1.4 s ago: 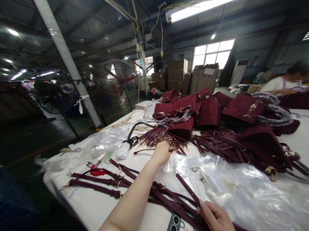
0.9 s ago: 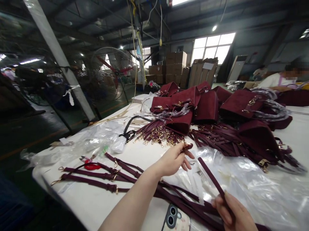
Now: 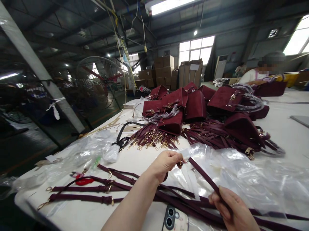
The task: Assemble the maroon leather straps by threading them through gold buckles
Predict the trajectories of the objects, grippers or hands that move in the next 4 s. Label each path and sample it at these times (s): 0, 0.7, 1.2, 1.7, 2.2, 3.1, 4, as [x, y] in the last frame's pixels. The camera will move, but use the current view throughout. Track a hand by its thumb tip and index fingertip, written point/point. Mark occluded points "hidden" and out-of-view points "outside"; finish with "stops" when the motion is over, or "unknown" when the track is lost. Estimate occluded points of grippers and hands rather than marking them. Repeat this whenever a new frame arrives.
long maroon leather strap: [212, 184] [213, 193] [218, 203] [225, 189] [254, 197] [252, 193] [257, 202]
short maroon strap with gold buckle: [179, 164] [186, 172] [197, 182] [207, 193] [201, 181] [199, 181] [198, 181]
left hand: [184, 154]/[185, 164] [202, 192]/[195, 169] [214, 194]/[211, 188] [216, 200]/[213, 191] [205, 187]/[214, 182] [211, 185]/[214, 182] [211, 181]/[210, 176]
right hand: [218, 187]/[212, 199] [215, 188]/[210, 204] [214, 190]/[211, 205] [217, 193]/[214, 187] [239, 192]/[232, 186] [238, 189]/[231, 187] [235, 196]/[228, 186]

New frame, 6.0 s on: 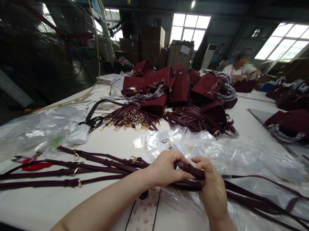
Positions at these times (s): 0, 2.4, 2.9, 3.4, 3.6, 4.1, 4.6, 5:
long maroon leather strap: [196, 172] [153, 170] [149, 170] [201, 180] [212, 181] [212, 181] [187, 170] [199, 172]
short maroon strap with gold buckle: [176, 165] hidden hidden [149, 180] [149, 180] [157, 176] [164, 173] [161, 169]
thread snips with red handle: [31, 163] [31, 163] [28, 171] outside [5, 148] [188, 173] [199, 175] [186, 181]
left hand: [194, 180]/[191, 170] [121, 182]/[124, 176] [20, 157]/[12, 160] outside/[21, 163] [25, 140]/[18, 148] [184, 191]/[182, 189] [167, 176]/[163, 177] [169, 171]/[171, 169]

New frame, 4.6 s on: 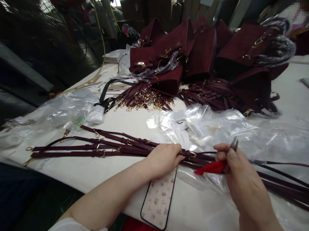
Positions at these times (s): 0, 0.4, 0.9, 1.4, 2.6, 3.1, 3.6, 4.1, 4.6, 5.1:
long maroon leather strap: [209, 153] [225, 156] [223, 156] [226, 157] [233, 148] [228, 151] [226, 153] stops
short maroon strap with gold buckle: [181, 154] [177, 151] [180, 152] [150, 154] [164, 150] [161, 161] [163, 160] stops
thread snips with red handle: [227, 160] [206, 164] [201, 160] [195, 163] [201, 159] [195, 159] stops
left hand: [184, 157]/[179, 158] [185, 152]/[188, 151] [181, 144]/[179, 149] [184, 147]/[182, 152] [181, 148]/[180, 158] [184, 155]/[187, 164] [186, 156]/[187, 169] [188, 157]/[186, 170] [187, 156]/[186, 168] [186, 155]/[188, 167]
right hand: [229, 150]/[215, 148] [207, 156]/[198, 169] [197, 156]/[196, 163] [188, 159]/[194, 169] [194, 157]/[199, 163] [189, 160]/[194, 159] [190, 158]/[195, 162] stops

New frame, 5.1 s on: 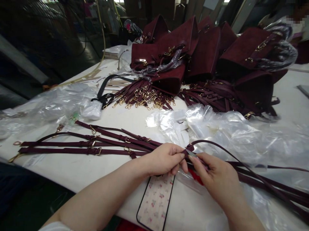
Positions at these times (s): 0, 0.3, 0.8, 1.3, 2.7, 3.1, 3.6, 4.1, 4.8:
long maroon leather strap: [232, 156] [233, 156] [231, 151] [233, 150] [232, 150] [232, 150] [236, 153] stops
left hand: [187, 156]/[189, 168] [188, 157]/[189, 168] [186, 151]/[187, 166] [190, 152]/[192, 167] [190, 151]/[191, 166] [188, 149]/[189, 164] [191, 155]/[191, 166] [191, 153]/[191, 165] [190, 151]/[190, 162]
right hand: [192, 158]/[194, 165] [192, 159]/[195, 167] [192, 160]/[195, 167] [192, 159]/[194, 166] [194, 157]/[197, 160] stops

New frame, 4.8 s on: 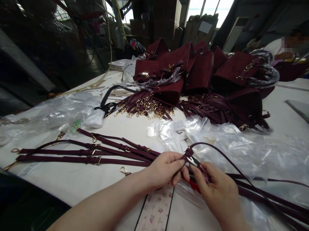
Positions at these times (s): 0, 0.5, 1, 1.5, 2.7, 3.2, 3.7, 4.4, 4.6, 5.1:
long maroon leather strap: [232, 162] [234, 164] [234, 164] [235, 165] [202, 156] hidden hidden [235, 173] [242, 179] [272, 207]
short maroon strap with gold buckle: [167, 172] [167, 173] [167, 174] [168, 174] [143, 165] [145, 165] [147, 165] [165, 159] [163, 158] [160, 165]
thread snips with red handle: [200, 169] [201, 170] [201, 169] [200, 169] [212, 174] [124, 142] [51, 116] [50, 133] stops
left hand: [189, 161]/[190, 173] [191, 164]/[193, 175] [188, 163]/[191, 173] [189, 164]/[195, 173] [192, 183]/[190, 159] unknown
right hand: [193, 169]/[197, 172] [193, 168]/[196, 169] [194, 169]/[196, 168] [197, 170]/[196, 169] [218, 166]/[204, 166] unknown

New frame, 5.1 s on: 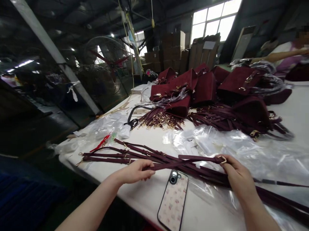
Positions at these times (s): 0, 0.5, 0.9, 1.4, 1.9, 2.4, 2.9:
long maroon leather strap: [261, 191] [272, 192] [308, 182] [270, 183] [268, 183] [290, 181] [308, 186]
short maroon strap with gold buckle: [174, 165] [171, 162] [172, 165] [185, 164] [189, 167] [190, 166] [192, 167]
left hand: [156, 173]/[153, 175] [158, 171]/[158, 172] [168, 172]/[169, 170] [177, 167]/[180, 165] [185, 170]/[186, 166] [185, 167]/[189, 161] [203, 179]/[207, 178]
right hand: [220, 161]/[214, 158] [219, 159]/[214, 162] [215, 159]/[217, 165] [216, 164]/[220, 169] [210, 167]/[215, 173] [214, 168]/[214, 176] [199, 174]/[209, 181]

